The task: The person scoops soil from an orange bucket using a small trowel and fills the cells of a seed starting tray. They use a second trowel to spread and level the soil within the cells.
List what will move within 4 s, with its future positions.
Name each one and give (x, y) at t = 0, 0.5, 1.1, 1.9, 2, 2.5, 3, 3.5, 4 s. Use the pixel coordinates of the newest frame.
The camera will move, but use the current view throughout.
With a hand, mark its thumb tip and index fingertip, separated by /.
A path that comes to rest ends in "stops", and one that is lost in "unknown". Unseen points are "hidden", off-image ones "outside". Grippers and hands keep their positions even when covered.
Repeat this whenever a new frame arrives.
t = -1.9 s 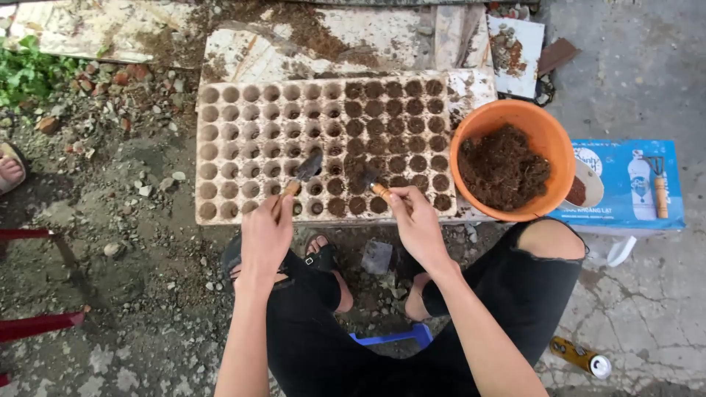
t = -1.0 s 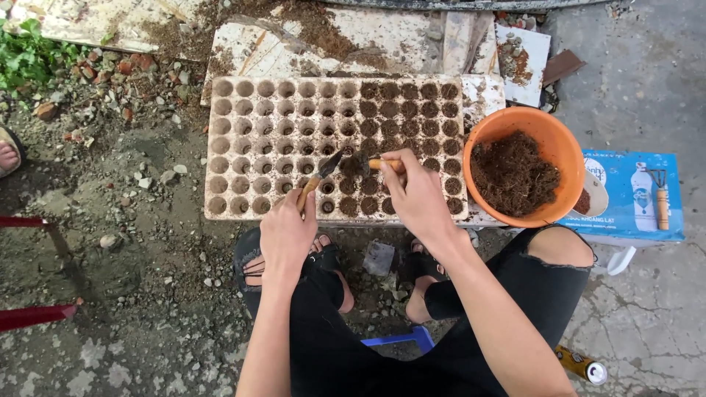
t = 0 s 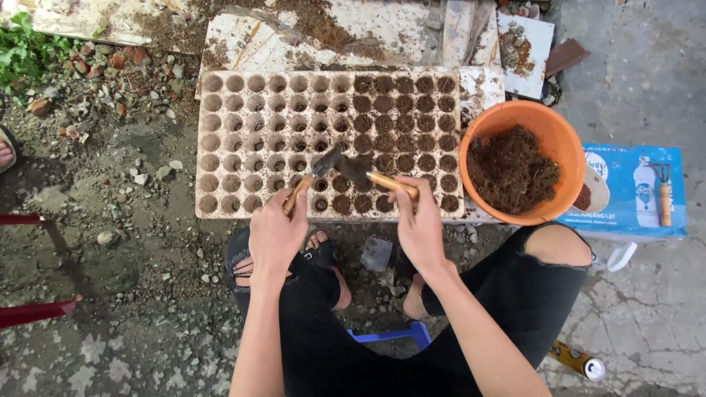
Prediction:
narrow pointed trowel with wooden handle: (310, 178) (315, 167) (283, 173) (264, 184) (265, 185) (307, 175) (335, 155) (338, 161) (341, 161)
wide rounded trowel with wooden handle: (372, 176) (422, 198) (377, 155) (343, 159) (343, 155) (476, 185) (564, 201) (549, 207) (536, 209)
left hand: (304, 196)/(302, 200) (314, 177)/(296, 180) (280, 192)/(281, 209) (255, 204)/(263, 209) (257, 207)/(263, 212) (305, 176)/(289, 201) (310, 144)/(313, 148) (321, 152)/(330, 126) (328, 151)/(331, 133)
right hand: (401, 191)/(394, 181) (464, 219)/(452, 207) (386, 161)/(379, 158) (346, 165)/(342, 164) (351, 162)/(345, 162) (533, 201)/(521, 192) (628, 230)/(612, 220) (607, 231)/(592, 222) (593, 232)/(579, 223)

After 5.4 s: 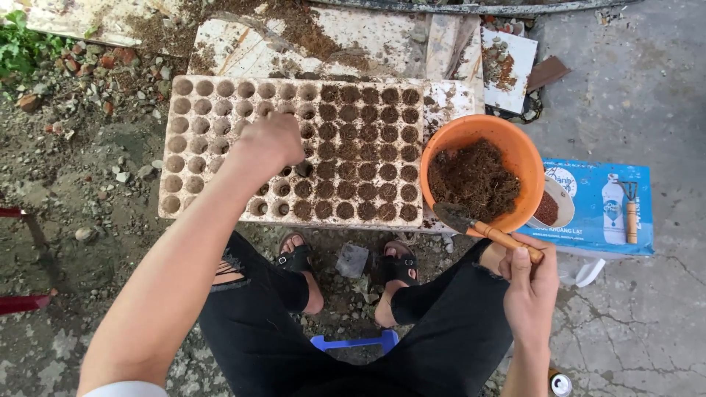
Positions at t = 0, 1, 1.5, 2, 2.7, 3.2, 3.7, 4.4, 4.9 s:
narrow pointed trowel with wooden handle: (300, 163) (203, 203) (215, 214) (218, 212) (220, 211) stops
wide rounded trowel with wooden handle: (480, 227) (463, 170) (471, 175) (471, 168) (487, 166) (485, 166) (469, 179) (470, 182) (473, 177)
left hand: (282, 159)/(277, 129) (193, 223)/(204, 222) (205, 231)/(211, 235) (208, 230)/(211, 233) (211, 230)/(213, 231) (214, 227)/(215, 233) stops
right hand: (525, 247)/(515, 239) (462, 185)/(462, 165) (470, 186)/(476, 184) (474, 171)/(477, 171) (505, 168)/(501, 166) (497, 181)/(493, 174) (482, 186)/(482, 179) (500, 193)/(489, 190) (515, 190)/(498, 192)

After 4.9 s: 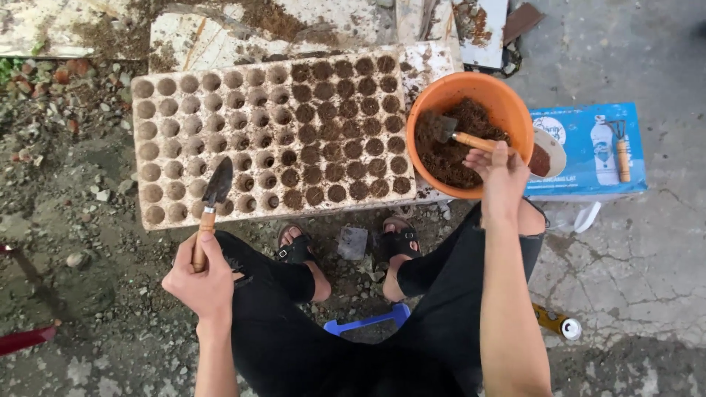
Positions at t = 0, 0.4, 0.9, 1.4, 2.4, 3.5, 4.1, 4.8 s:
narrow pointed trowel with wooden handle: (208, 211) (210, 208) (220, 214) (236, 175) (250, 169) (266, 184) (263, 159) (265, 168)
wide rounded trowel with wooden handle: (460, 137) (482, 136) (408, 145) (319, 156) (297, 144) (376, 178) (371, 195) (376, 197)
left hand: (201, 234)/(206, 237) (201, 233)/(208, 235) (216, 235)/(216, 237) (238, 189)/(240, 196) (249, 187)/(244, 191) (264, 196)/(264, 208) (260, 166)/(248, 174) (261, 181)/(246, 195)
right hand: (504, 143)/(488, 149) (531, 146)/(514, 147) (461, 148)/(443, 153) (358, 141)/(347, 150) (308, 154)/(309, 140) (412, 186)/(403, 175) (410, 208)/(397, 196) (414, 206)/(403, 194)

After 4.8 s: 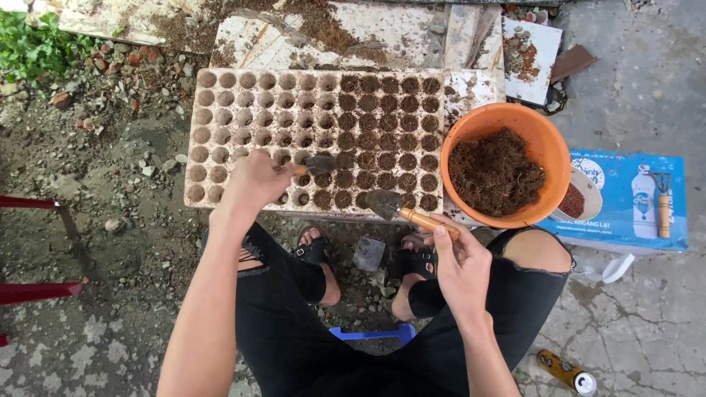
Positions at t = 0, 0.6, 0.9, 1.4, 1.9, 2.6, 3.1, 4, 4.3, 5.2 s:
narrow pointed trowel with wooden handle: (301, 169) (283, 176) (216, 196) (225, 201) (229, 203) (253, 195) (295, 175) (279, 167) (286, 172) (253, 182)
wide rounded trowel with wooden handle: (404, 213) (395, 191) (368, 179) (348, 169) (347, 158) (361, 142) (500, 220) (494, 220) (493, 220) (364, 195)
left hand: (296, 180)/(280, 192) (268, 188)/(264, 220) (211, 220)/(228, 219) (217, 222)/(231, 221) (219, 221)/(232, 222) (241, 210)/(248, 218) (283, 181)/(273, 205) (266, 171)/(250, 200) (276, 176)/(272, 182) (244, 200)/(246, 211)
right hand: (440, 227)/(430, 213) (420, 217)/(418, 207) (383, 176)/(387, 167) (349, 177)/(348, 169) (347, 168)/(350, 161) (361, 142)/(369, 143) (514, 229)/(508, 219) (509, 234)/(509, 222) (507, 234)/(510, 224) (368, 205)/(362, 191)

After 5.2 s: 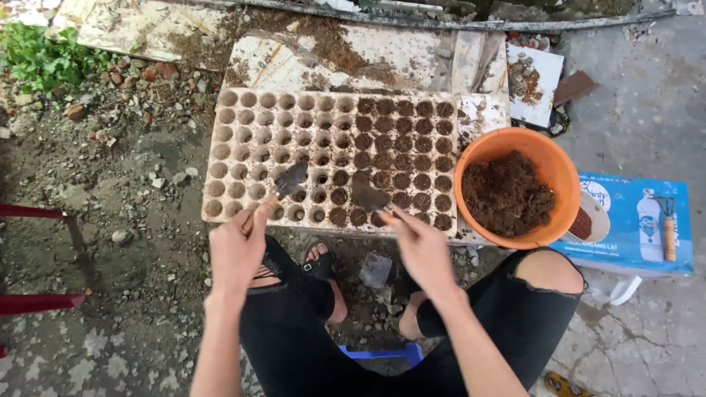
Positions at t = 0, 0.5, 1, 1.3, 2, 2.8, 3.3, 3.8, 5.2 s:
narrow pointed trowel with wooden handle: (274, 197) (284, 194) (278, 194) (281, 194) (287, 197) (289, 202) (307, 188) (313, 164) (317, 167)
wide rounded trowel with wooden handle: (385, 213) (366, 199) (361, 193) (363, 198) (368, 195) (377, 200) (524, 248) (523, 250) (529, 212)
left hand: (265, 215)/(265, 226) (272, 213)/(272, 218) (268, 212)/(269, 214) (270, 210)/(270, 214) (276, 211)/(275, 216) (279, 215)/(275, 222) (300, 187)/(287, 213) (318, 162)/(286, 173) (312, 164)/(271, 184)
right hand: (389, 223)/(383, 209) (371, 213)/(364, 212) (365, 202)/(359, 197) (366, 207)/(359, 205) (369, 205)/(358, 201) (382, 211)/(374, 199) (535, 262)/(534, 247) (534, 266)/(537, 250) (533, 218)/(530, 210)

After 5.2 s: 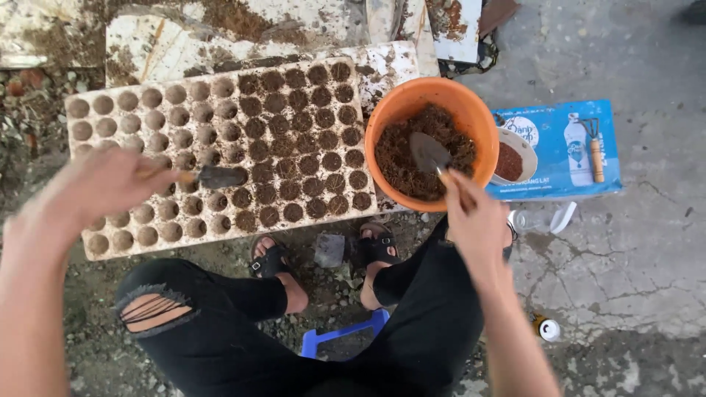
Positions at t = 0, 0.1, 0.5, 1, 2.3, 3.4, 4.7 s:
narrow pointed trowel with wooden handle: (194, 176) (177, 194) (163, 256) (162, 256) (173, 253) (183, 182) (183, 193)
wide rounded trowel with wooden handle: (443, 174) (437, 153) (418, 147) (417, 151) (309, 196) (252, 198) (318, 274)
left hand: (183, 176)/(138, 211) (164, 199)/(162, 204) (149, 280)/(162, 277) (151, 282)/(161, 277) (159, 276)/(164, 275) (182, 203)/(187, 208) (170, 200)/(165, 202)
right hand: (446, 181)/(446, 171) (444, 160)/(450, 156) (417, 154)/(424, 146) (422, 151)/(421, 156) (308, 200)/(316, 199) (266, 207)/(258, 194) (334, 290)/(330, 267)

